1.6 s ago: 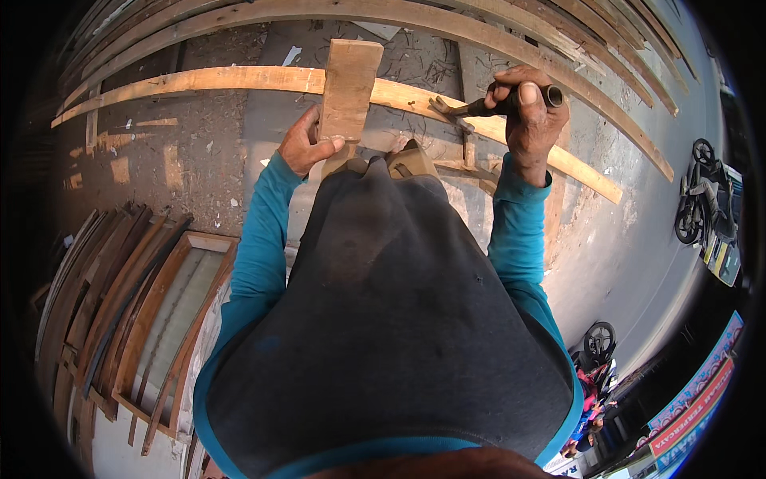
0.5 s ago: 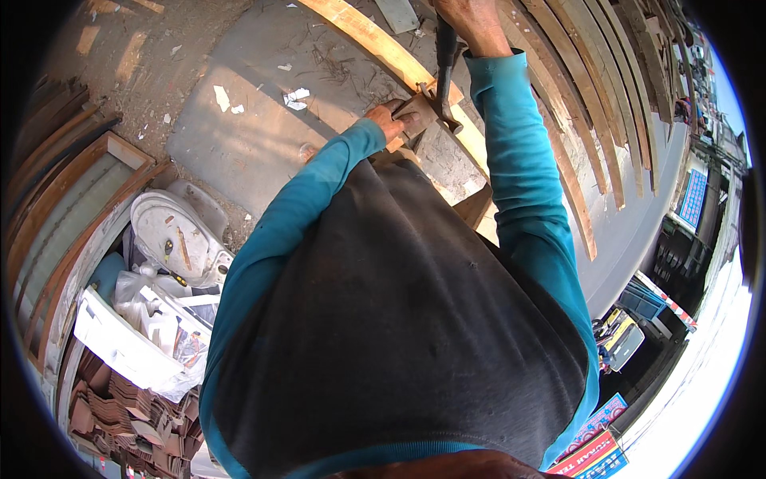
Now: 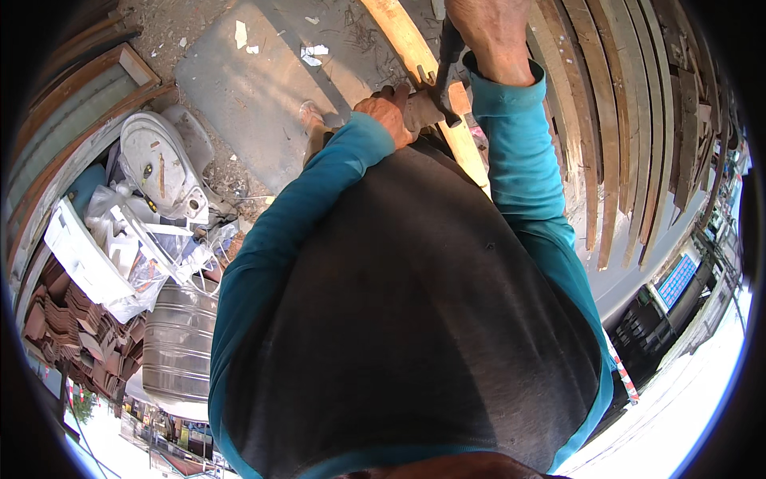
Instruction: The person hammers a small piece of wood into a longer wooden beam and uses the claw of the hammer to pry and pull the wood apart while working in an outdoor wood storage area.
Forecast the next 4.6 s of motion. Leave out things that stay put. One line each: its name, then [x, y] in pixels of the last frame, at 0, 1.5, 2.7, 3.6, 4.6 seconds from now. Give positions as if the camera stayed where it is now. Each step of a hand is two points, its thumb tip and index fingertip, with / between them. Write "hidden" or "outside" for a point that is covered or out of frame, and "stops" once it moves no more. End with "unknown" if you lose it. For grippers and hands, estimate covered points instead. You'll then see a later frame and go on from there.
claw hammer with black handle: [449, 54] [525, 174] [529, 174] [527, 206] [469, 95]
short wooden block: [425, 109] [442, 107] [450, 110] [445, 102] outside
left hand: [417, 133]/[399, 95] [430, 135]/[416, 97] [432, 129]/[431, 93] [437, 125]/[424, 90] [306, 30]/[279, 4]
right hand: outside [546, 175]/[541, 173] [626, 224]/[600, 216] [596, 293]/[578, 283] [569, 111]/[536, 119]

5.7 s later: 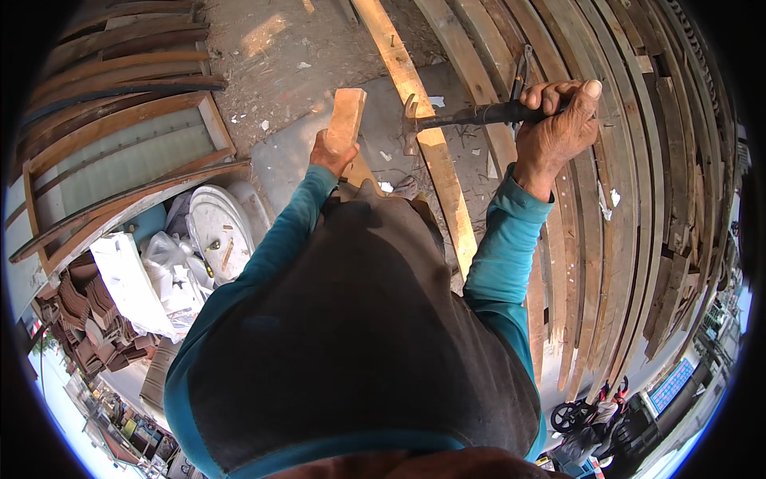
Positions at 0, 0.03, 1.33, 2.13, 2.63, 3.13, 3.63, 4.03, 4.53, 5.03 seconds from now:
claw hammer with black handle: [481, 115] [474, 105] outside [411, 7] [385, 4] [379, 3] [393, 7] [405, 14] [400, 43] [413, 94]
short wooden block: [345, 122] [343, 117] [392, 15] [390, 100] [403, 98] [406, 99] [410, 96] stops
left hand: [357, 146]/[331, 133] [357, 142]/[331, 129] [370, 29]/[377, 2] [364, 126]/[366, 93] [382, 122]/[382, 89] [387, 118]/[388, 93] [387, 102]/[384, 77] [394, 102]/[390, 73] [396, 114]/[395, 83] [403, 119]/[388, 89]
right hand: [599, 89]/[559, 99] [592, 77]/[553, 87] outside outside outside outside outside outside outside [479, 109]/[484, 121]

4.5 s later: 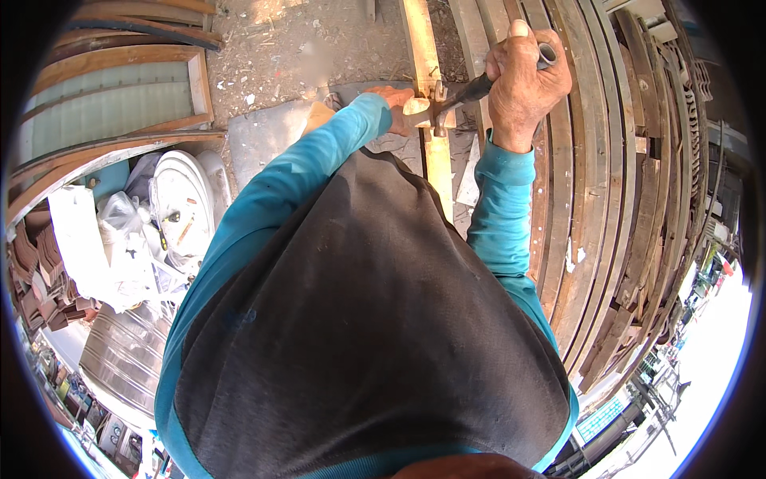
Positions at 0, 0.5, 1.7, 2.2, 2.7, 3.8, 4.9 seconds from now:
claw hammer with black handle: [473, 90] [473, 148] [504, 129] [462, 31] [452, 28] [470, 46] [495, 79]
short wooden block: [425, 114] [426, 113] [421, 96] [418, 102] [422, 108] stops
left hand: [405, 132]/[410, 99] [410, 138]/[401, 104] [400, 121]/[399, 85] [394, 118]/[404, 89] [392, 119]/[401, 96] [393, 128]/[397, 102] [395, 128]/[395, 95]
right hand: [516, 28]/[513, 49] [533, 189]/[527, 194] [598, 130]/[574, 135] outside outside outside [525, 37]/[524, 62]

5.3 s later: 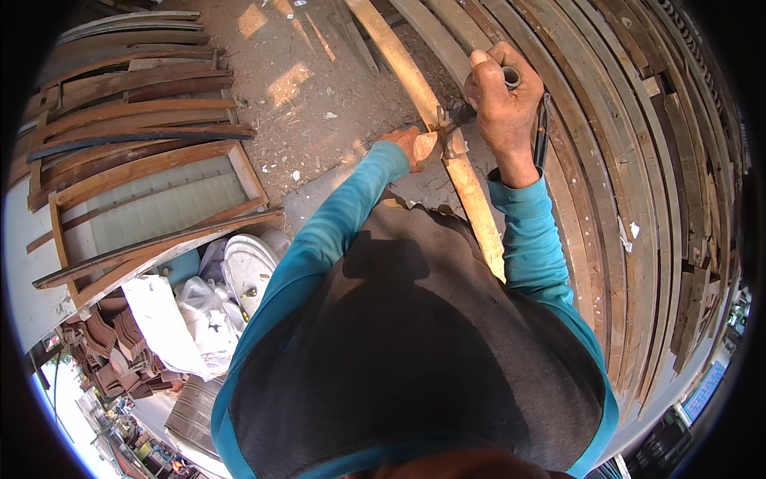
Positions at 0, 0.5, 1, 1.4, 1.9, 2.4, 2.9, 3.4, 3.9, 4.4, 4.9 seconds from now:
claw hammer with black handle: [462, 114] [465, 124] [473, 268] [410, 289] [358, 261] [360, 135] [413, 57] outside outside outside outside
short wooden block: [436, 145] [431, 141] [412, 151] [408, 164] [378, 185] [325, 145] [328, 78] [326, 19] [360, 8] [353, 8] [345, 6]
left hand: [421, 168]/[411, 141] [419, 177]/[407, 147] [405, 186]/[395, 151] [411, 204]/[401, 166] [366, 212]/[354, 182] [323, 167]/[317, 149] [327, 99]/[313, 87] [326, 35]/[311, 30] [347, 22]/[343, 11] [341, 23]/[338, 9] [338, 22]/[332, 7]
right hand: [473, 53]/[479, 74] [485, 59]/[482, 85] [463, 259]/[474, 269] [392, 294]/[404, 296] [343, 253]/[349, 257] [408, 143]/[401, 163] [449, 31]/[449, 48] outside outside outside outside

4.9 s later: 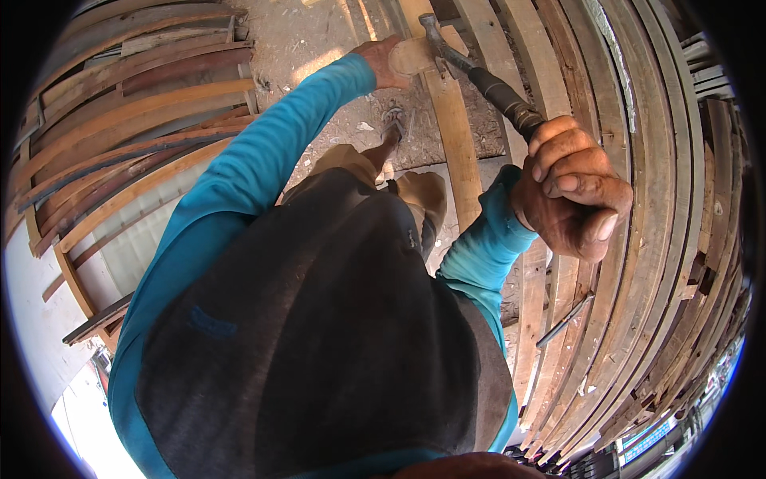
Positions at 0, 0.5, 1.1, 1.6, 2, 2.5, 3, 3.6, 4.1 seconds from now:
claw hammer with black handle: [488, 86] [489, 121] [476, 134] [395, 84] [367, 53] [376, 25] [391, 17] outside outside
short wooden block: [421, 53] [420, 47] [430, 48] [428, 58] [433, 59] [430, 52] [435, 53] [445, 47] [436, 38]
left hand: [405, 85]/[399, 43] [402, 82]/[396, 38] [404, 75]/[406, 30] [400, 84]/[405, 48] [402, 87]/[407, 50] [403, 77]/[409, 36] [402, 78]/[410, 52] [421, 77]/[429, 38] [412, 66]/[411, 36]
right hand: [611, 237]/[569, 196] [577, 266]/[543, 229] [531, 300]/[506, 261] [435, 256]/[433, 212] [420, 159]/[416, 162] outside/[443, 55] outside/[477, 12] outside outside

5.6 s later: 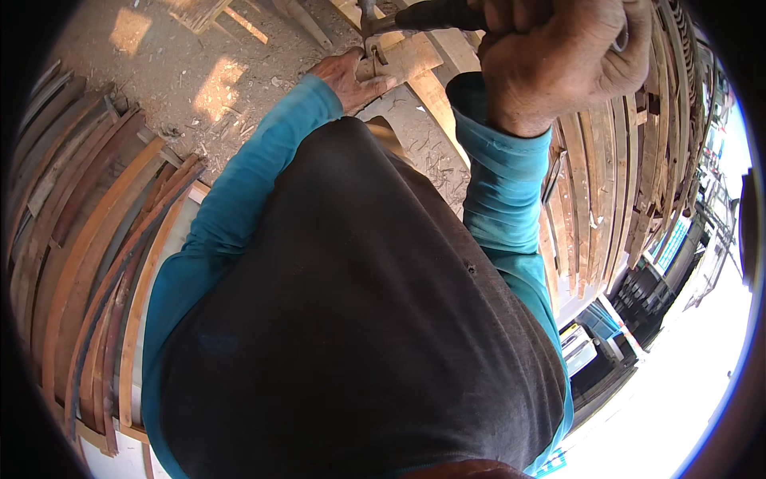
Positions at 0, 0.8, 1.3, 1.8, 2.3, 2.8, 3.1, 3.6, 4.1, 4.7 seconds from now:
claw hammer with black handle: [425, 16] [536, 187] [530, 173] [471, 56] hidden hidden hidden hidden hidden hidden
short wooden block: [401, 62] [446, 208] [406, 146] [289, 19] outside outside outside outside outside outside
left hand: [388, 83]/[360, 57] [453, 227]/[450, 190] [388, 169]/[398, 137] [271, 56]/[271, 21] outside outside outside outside outside outside
right hand: outside [581, 192]/[561, 200] [582, 172]/[566, 177] [463, 34]/[469, 62] unknown

